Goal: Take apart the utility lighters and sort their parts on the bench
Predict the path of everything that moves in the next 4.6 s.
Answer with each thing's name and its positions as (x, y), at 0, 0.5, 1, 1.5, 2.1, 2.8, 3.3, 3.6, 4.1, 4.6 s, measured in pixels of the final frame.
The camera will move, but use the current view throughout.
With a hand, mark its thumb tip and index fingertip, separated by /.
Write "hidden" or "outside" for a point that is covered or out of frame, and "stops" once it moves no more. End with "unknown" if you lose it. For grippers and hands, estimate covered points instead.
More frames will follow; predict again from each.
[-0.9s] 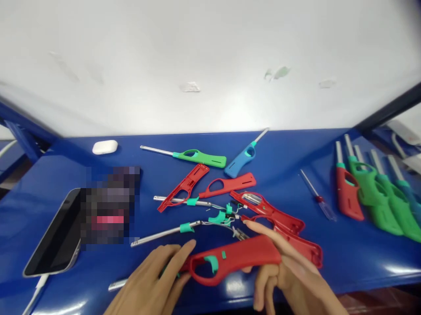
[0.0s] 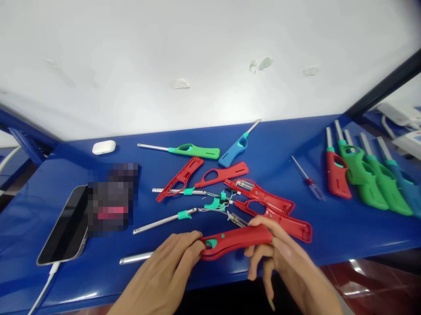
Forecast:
red utility lighter body: (222, 244) (220, 246) (219, 243) (219, 242) (217, 248) (216, 241) stops
purple-handled screwdriver: (309, 180) (309, 180) (309, 180) (309, 180) (309, 180) (308, 181) (302, 207) (296, 236) (265, 246) (266, 242)
left hand: (186, 257)/(202, 247) (191, 253)/(201, 251) (191, 251)/(202, 251) (189, 253)/(200, 250) (190, 259)/(204, 239) (206, 253)/(211, 225) (203, 248)/(209, 227) stops
right hand: (273, 235)/(248, 224) (267, 233)/(246, 227) (264, 230)/(245, 232) (265, 233)/(248, 237) (246, 228)/(243, 220) (310, 185)/(316, 189) unknown

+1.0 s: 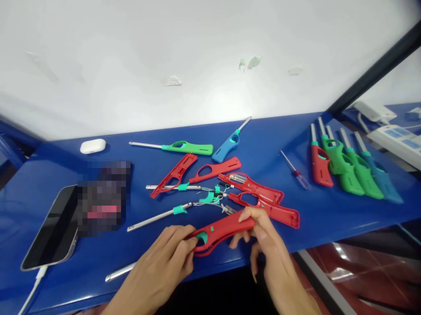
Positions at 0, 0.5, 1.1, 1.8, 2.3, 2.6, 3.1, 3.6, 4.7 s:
purple-handled screwdriver: (296, 172) (296, 172) (296, 172) (295, 173) (290, 196) (284, 220) (255, 229) (256, 225) (259, 216)
left hand: (186, 244)/(197, 244) (184, 247)/(196, 243) (186, 252)/(199, 232) (201, 245)/(205, 218) (198, 241)/(204, 220) stops
right hand: (256, 218)/(239, 223) (256, 220)/(241, 227) (238, 218)/(236, 212) (296, 176)/(302, 180) unknown

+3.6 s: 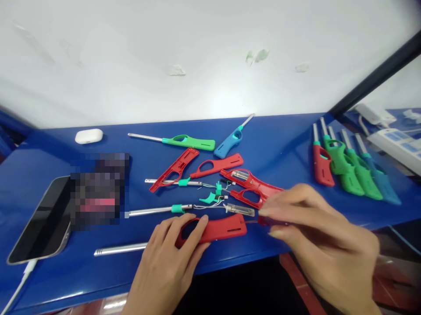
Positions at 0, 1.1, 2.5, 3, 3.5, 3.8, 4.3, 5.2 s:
purple-handled screwdriver: (264, 220) (272, 205) (268, 198) (335, 192) (266, 220) (266, 214) (224, 171) (283, 250)
right hand: (267, 222)/(265, 220) (268, 216)/(274, 220) (270, 204)/(273, 197) (305, 203)/(301, 183) (246, 217)/(242, 225) (245, 210)/(243, 220) (210, 173)/(209, 178) (245, 235)/(237, 216)

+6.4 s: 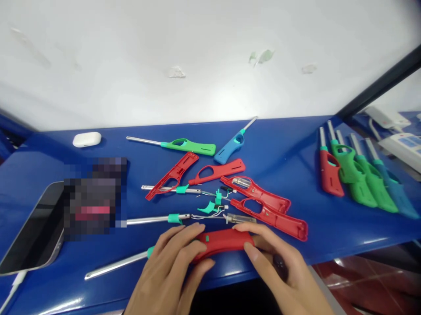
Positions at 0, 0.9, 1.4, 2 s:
left hand: (203, 259)/(207, 248) (196, 254)/(210, 235) (196, 248)/(213, 230) (195, 232)/(207, 215)

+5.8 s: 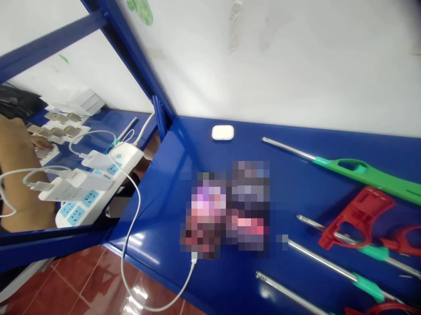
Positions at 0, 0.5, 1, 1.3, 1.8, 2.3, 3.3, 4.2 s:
metal nozzle tube with green trigger assembly: hidden hidden (310, 313) outside outside outside outside outside

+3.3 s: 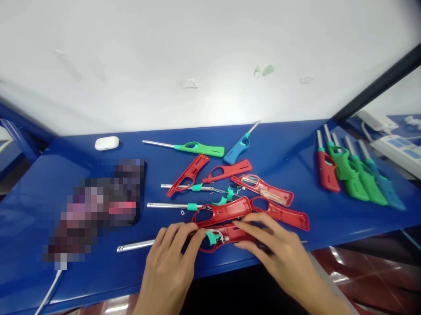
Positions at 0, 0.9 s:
metal nozzle tube with green trigger assembly: (155, 242) (163, 244)
left hand: (188, 239)/(205, 233) (186, 236)/(190, 224)

